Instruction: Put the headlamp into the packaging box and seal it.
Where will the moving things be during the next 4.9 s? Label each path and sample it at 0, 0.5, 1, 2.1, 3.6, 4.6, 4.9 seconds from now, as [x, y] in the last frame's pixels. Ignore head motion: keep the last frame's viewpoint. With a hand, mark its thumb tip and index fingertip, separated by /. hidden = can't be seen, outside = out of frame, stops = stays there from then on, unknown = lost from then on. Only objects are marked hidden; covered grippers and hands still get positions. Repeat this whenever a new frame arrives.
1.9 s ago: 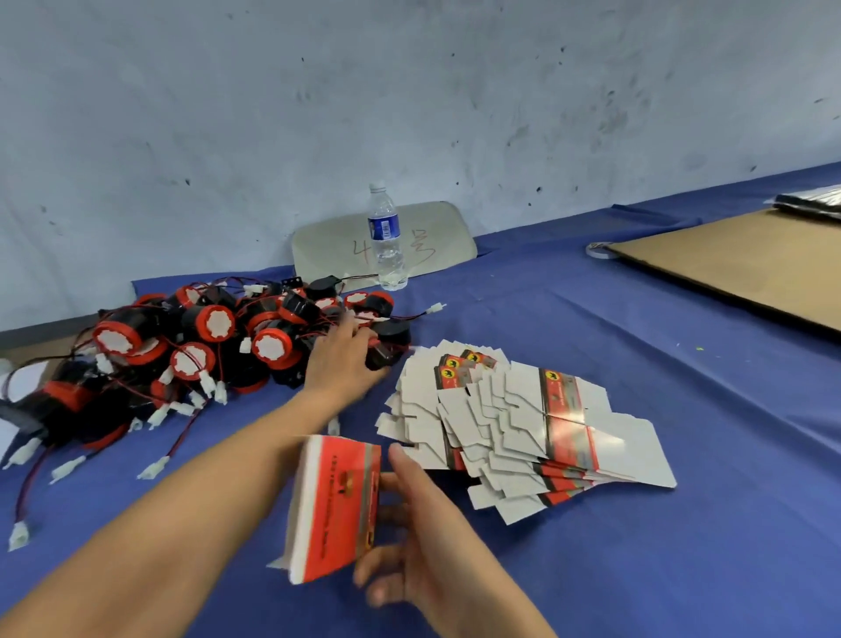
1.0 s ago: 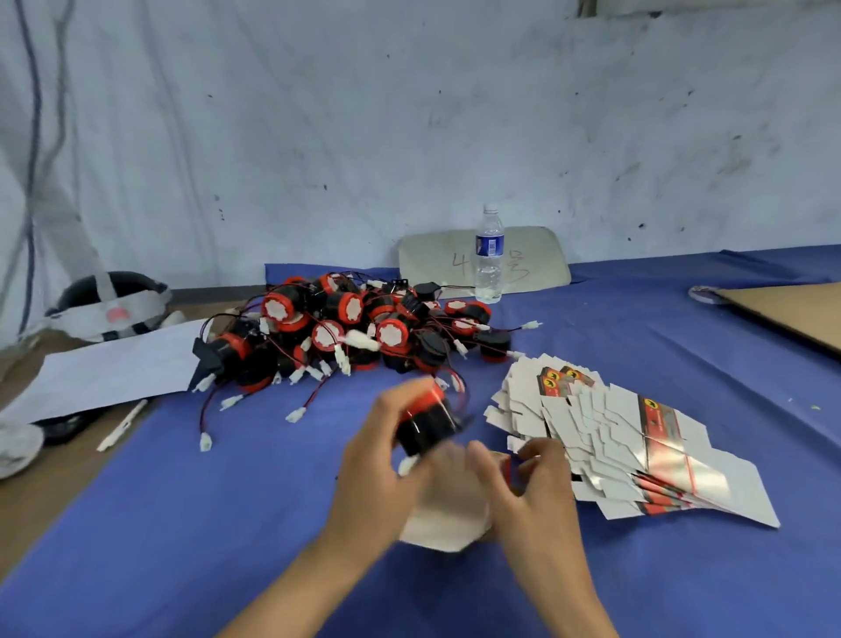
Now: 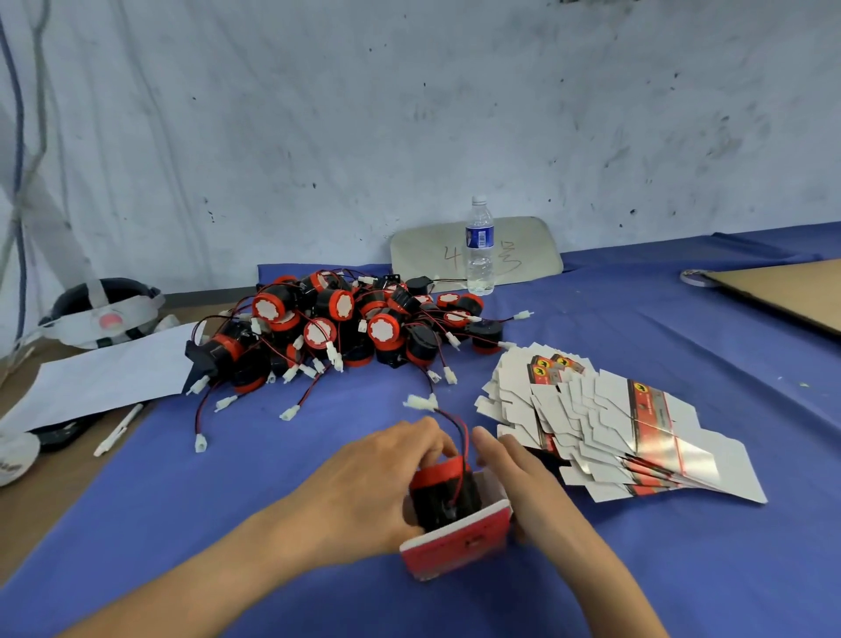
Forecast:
red and white packaging box: [460, 526] [442, 468] [443, 454] [406, 477] [429, 438] stops
black and red headlamp: [443, 492] [401, 396] [411, 394] [393, 425] [418, 435] stops
left hand: [464, 528]/[458, 472] [441, 424]/[403, 363] [456, 418]/[424, 373] [425, 436]/[381, 400] [421, 432]/[388, 372] [420, 435]/[392, 369] [417, 438]/[420, 381]
right hand: [476, 425]/[484, 477] [427, 482]/[451, 522] [449, 474]/[433, 469] [440, 494]/[410, 454] [412, 419]/[404, 396] [437, 413]/[438, 412] [451, 390]/[446, 385]

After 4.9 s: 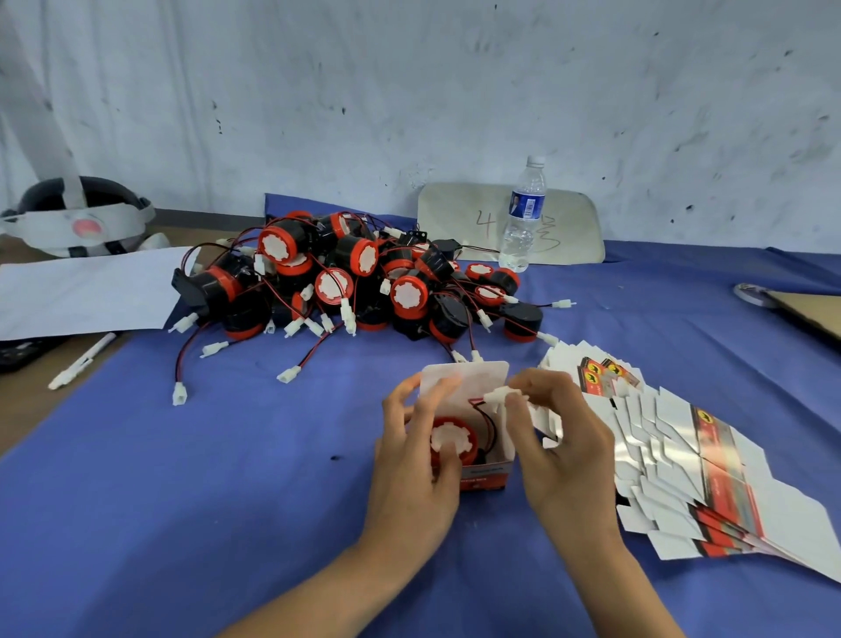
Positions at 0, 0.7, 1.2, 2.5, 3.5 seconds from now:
red and white packaging box: [470, 450] [474, 452] [470, 450] [472, 454] [485, 481]
left hand: [446, 438]/[470, 375] [443, 446]/[481, 406] [451, 450]/[487, 441] [458, 440]/[484, 419] [464, 444]/[501, 439]
right hand: [508, 394]/[506, 389] [511, 389]/[504, 374] [498, 439]/[493, 429] [481, 459]/[473, 445] [478, 444]/[472, 436]

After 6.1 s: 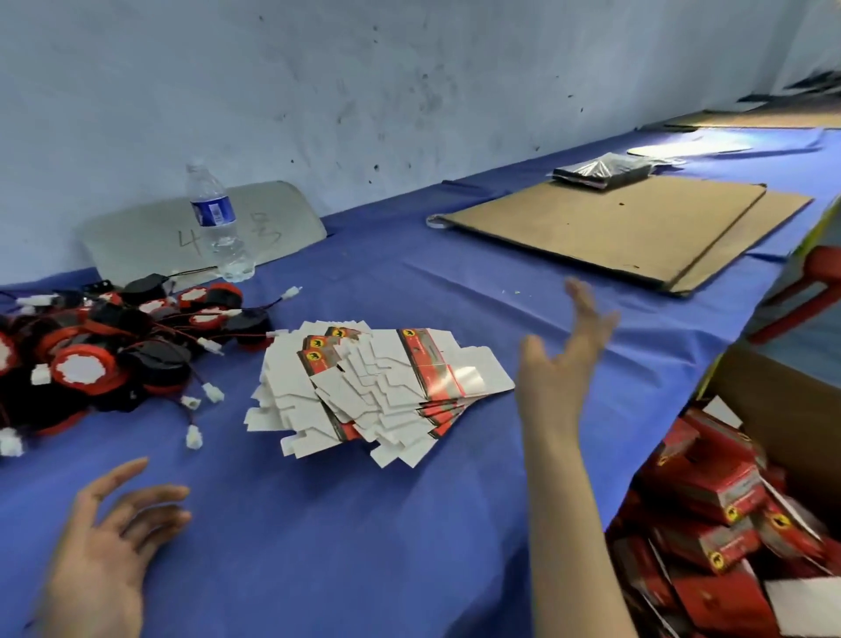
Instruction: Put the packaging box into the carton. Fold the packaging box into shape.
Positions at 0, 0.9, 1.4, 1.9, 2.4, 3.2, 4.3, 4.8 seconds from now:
red and white packaging box: [434, 367] [428, 324] [165, 468] [181, 476] [177, 490] [168, 503] [153, 528] [161, 514]
left hand: [126, 493]/[164, 472] [106, 482]/[162, 463] [110, 446]/[76, 425] [200, 526]/[155, 459] [197, 521]/[181, 482] [190, 528]/[113, 478] [122, 519]/[125, 484] [148, 522]/[78, 447]
right hand: [533, 342]/[574, 279] [411, 373]/[424, 302] [244, 501]/[176, 457] [191, 508]/[197, 377] [176, 508]/[216, 370] [214, 461]/[197, 421] [177, 499]/[203, 468] [172, 519]/[182, 471]

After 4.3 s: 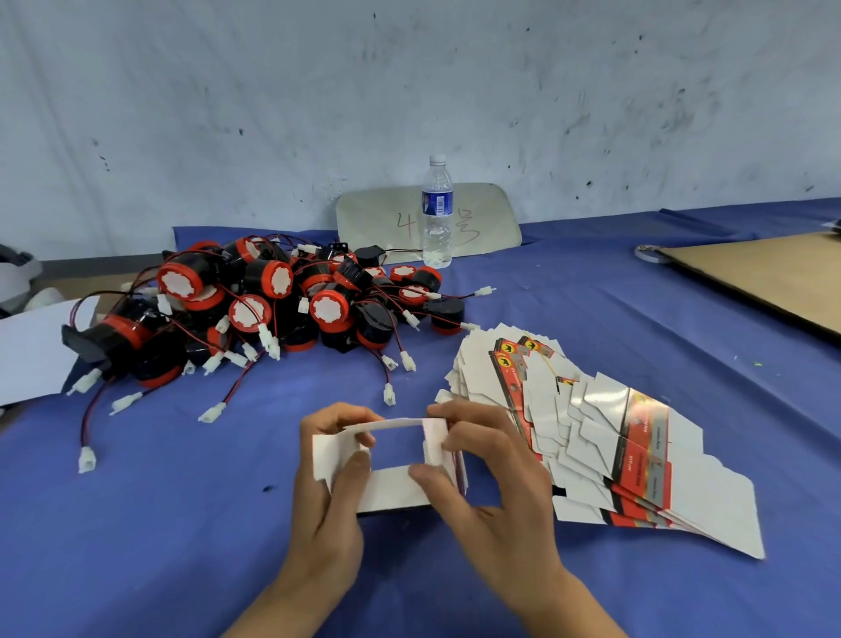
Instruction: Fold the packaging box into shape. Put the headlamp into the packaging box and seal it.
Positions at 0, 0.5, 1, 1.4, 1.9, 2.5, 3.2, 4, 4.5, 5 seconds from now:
red and white packaging box: [390, 467] [404, 459] [412, 458] [419, 462] [423, 486] [421, 459] [412, 463] [407, 454] [414, 476] [412, 460]
black and red headlamp: [330, 310] [330, 310] [330, 310] [330, 310] [330, 310] [330, 310] [330, 310] [329, 301] [401, 429] [389, 448]
left hand: [364, 446]/[372, 419] [397, 463]/[363, 378] [407, 463]/[412, 425] [406, 458]/[409, 419] [401, 472]/[414, 432] [462, 518]/[390, 385] [449, 507]/[377, 377] [337, 318]/[341, 290] [422, 439]/[397, 367] [412, 461]/[407, 411]
right hand: [416, 452]/[441, 435] [411, 468]/[413, 427] [419, 460]/[420, 435] [422, 451]/[422, 392] [437, 454]/[401, 433] [422, 456]/[432, 378] [426, 480]/[436, 368] [388, 485]/[368, 456] [497, 412]/[511, 354] [469, 434]/[479, 410]

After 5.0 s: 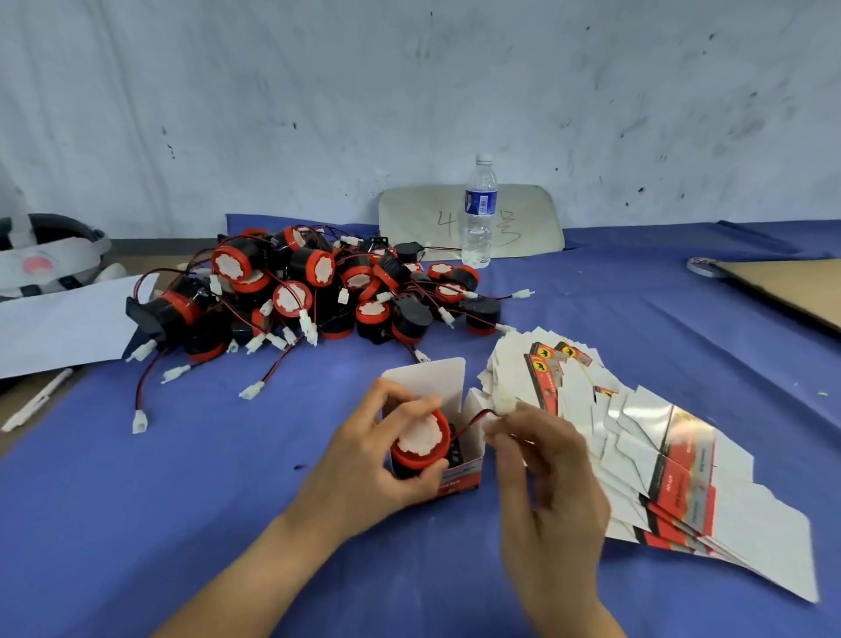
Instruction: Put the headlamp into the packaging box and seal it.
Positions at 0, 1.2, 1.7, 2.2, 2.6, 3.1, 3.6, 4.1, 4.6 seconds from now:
red and white packaging box: [440, 454] [440, 469] [446, 472] [446, 473] [446, 472] [445, 471] [443, 459] [465, 490] [468, 494]
black and red headlamp: [420, 438] [426, 468] [434, 473] [434, 474] [435, 472] [434, 463] hidden hidden hidden
left hand: [441, 455]/[438, 405] [464, 475]/[435, 474] [467, 476]/[453, 472] [466, 472]/[448, 475] [465, 467]/[451, 472] [465, 468]/[471, 407] [470, 485]/[459, 392] [467, 493]/[488, 460] [468, 483]/[495, 459]
right hand: [502, 432]/[516, 409] [458, 450]/[453, 429] [471, 461]/[477, 446] [478, 462]/[476, 451] [465, 451]/[458, 456] [458, 452]/[448, 449] [453, 459]/[460, 429] [519, 407]/[496, 375] [483, 434]/[466, 423]

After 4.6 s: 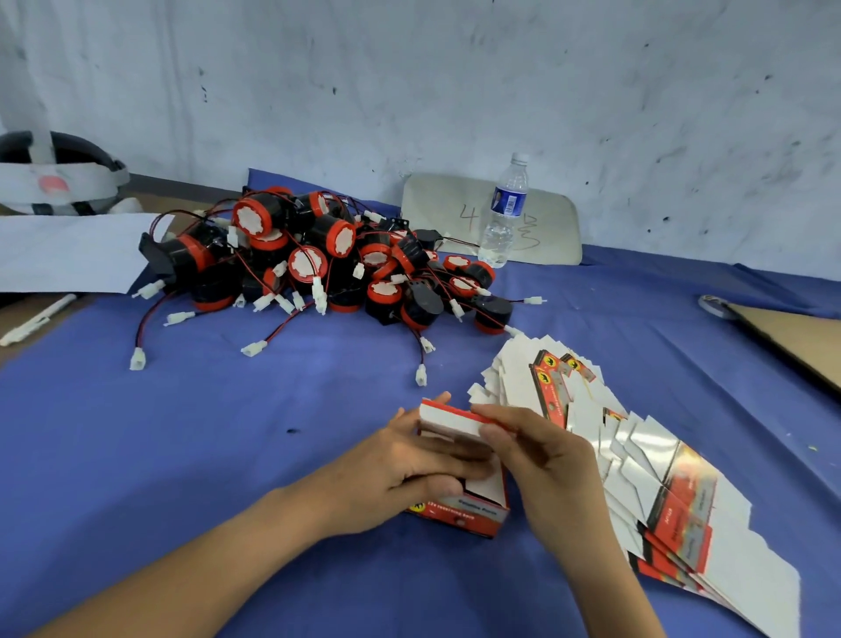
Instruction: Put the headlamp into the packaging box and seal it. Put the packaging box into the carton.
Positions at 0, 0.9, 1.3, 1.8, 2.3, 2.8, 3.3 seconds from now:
red and white packaging box: [460, 484] [450, 458] [451, 456] [449, 452] [491, 429] hidden hidden
left hand: [460, 473]/[489, 455] [430, 443]/[427, 442] [424, 459]/[422, 429] [419, 448]/[417, 433] [428, 474]/[435, 372] [417, 457]/[437, 392] [413, 448]/[433, 418]
right hand: [483, 428]/[470, 415] [457, 485]/[448, 443] [469, 474]/[443, 435] [441, 479]/[419, 435] [497, 469]/[484, 410] outside [638, 582]/[673, 468]

